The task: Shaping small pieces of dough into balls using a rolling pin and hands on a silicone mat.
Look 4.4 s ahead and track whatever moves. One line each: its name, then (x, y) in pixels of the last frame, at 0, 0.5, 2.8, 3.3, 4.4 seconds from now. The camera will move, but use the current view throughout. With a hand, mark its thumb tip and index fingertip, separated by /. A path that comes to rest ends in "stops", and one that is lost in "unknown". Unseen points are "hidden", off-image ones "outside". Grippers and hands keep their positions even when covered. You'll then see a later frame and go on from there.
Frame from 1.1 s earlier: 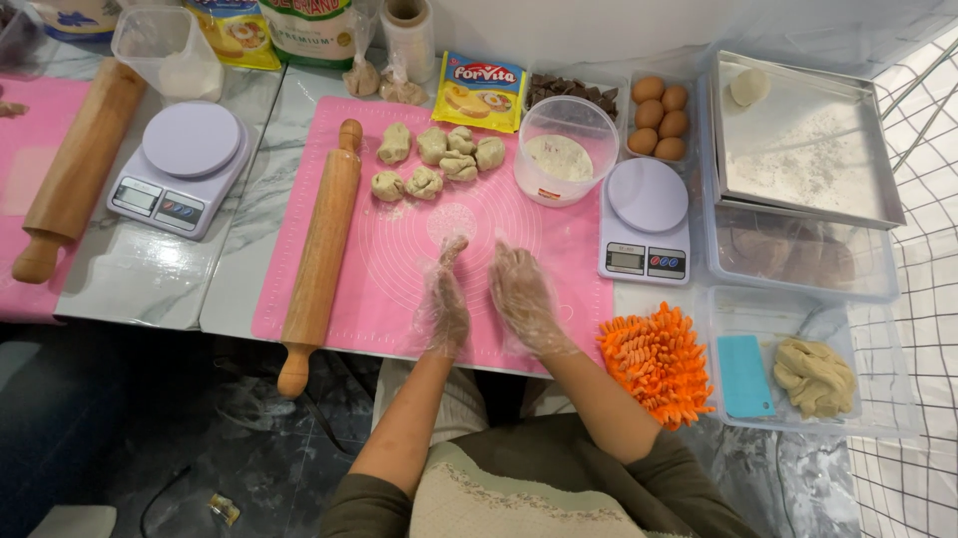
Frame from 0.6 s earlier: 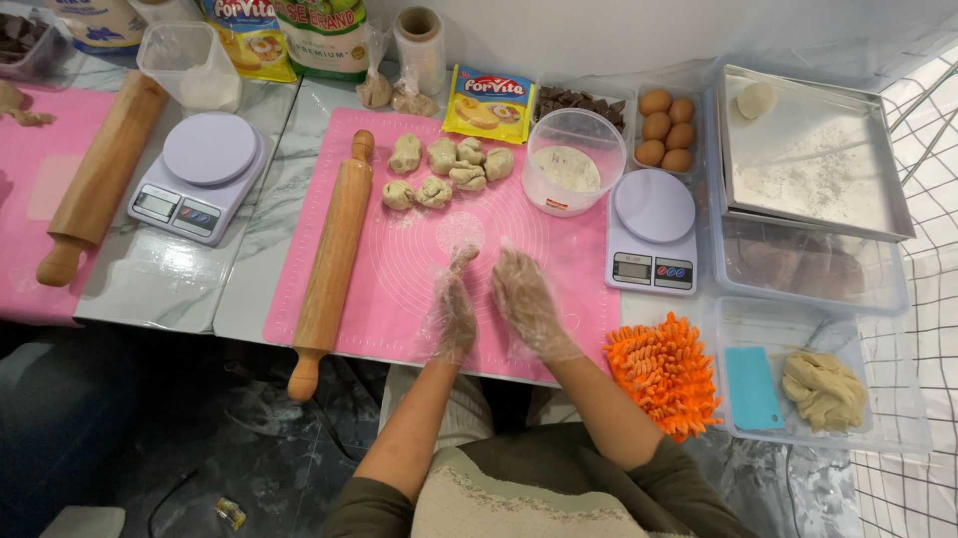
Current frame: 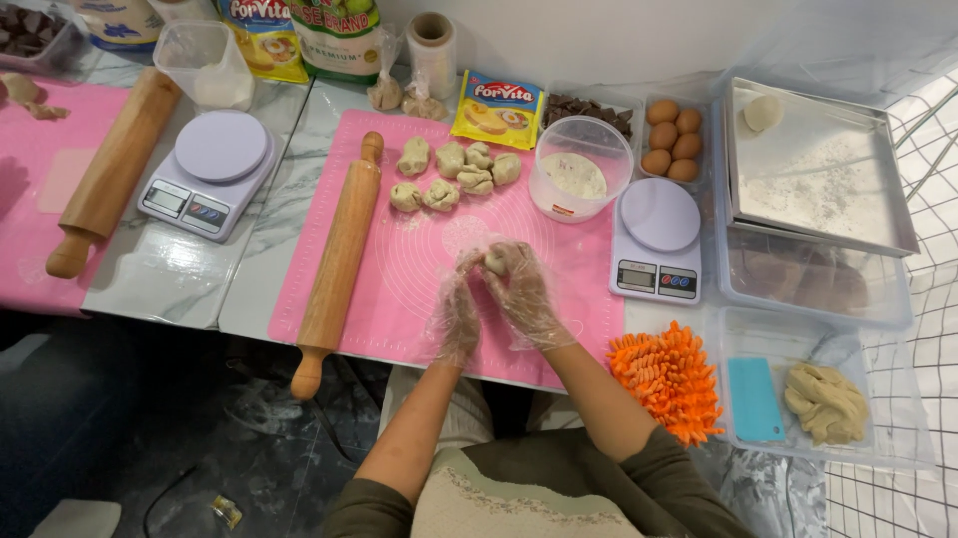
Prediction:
small dough ball: (495, 262) hidden (507, 278) (506, 283) (512, 289)
left hand: (445, 273)/(457, 250) (464, 277)/(461, 250) (471, 276)/(460, 255) (528, 290)/(516, 271) (452, 269)/(475, 254)
right hand: (484, 271)/(490, 248) (485, 273)/(490, 251) (491, 298)/(502, 250) (504, 296)/(515, 263) (533, 276)/(525, 264)

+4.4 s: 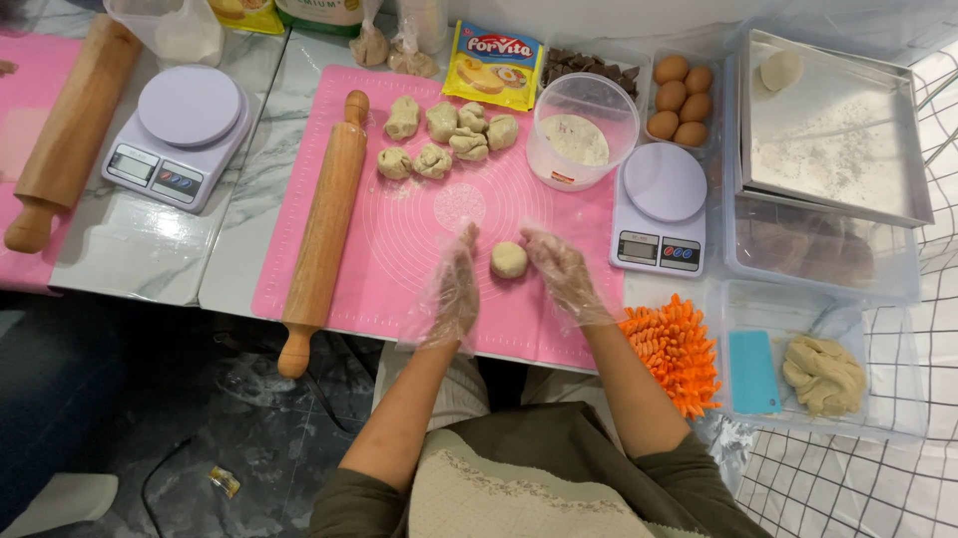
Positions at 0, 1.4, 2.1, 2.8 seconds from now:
left hand: (446, 239)/(470, 223) (518, 259)/(498, 235) (475, 260)/(488, 237) (485, 276)/(481, 247)
right hand: (531, 246)/(523, 233) (516, 238)/(515, 222) (502, 269)/(503, 224) (504, 250)/(510, 225)

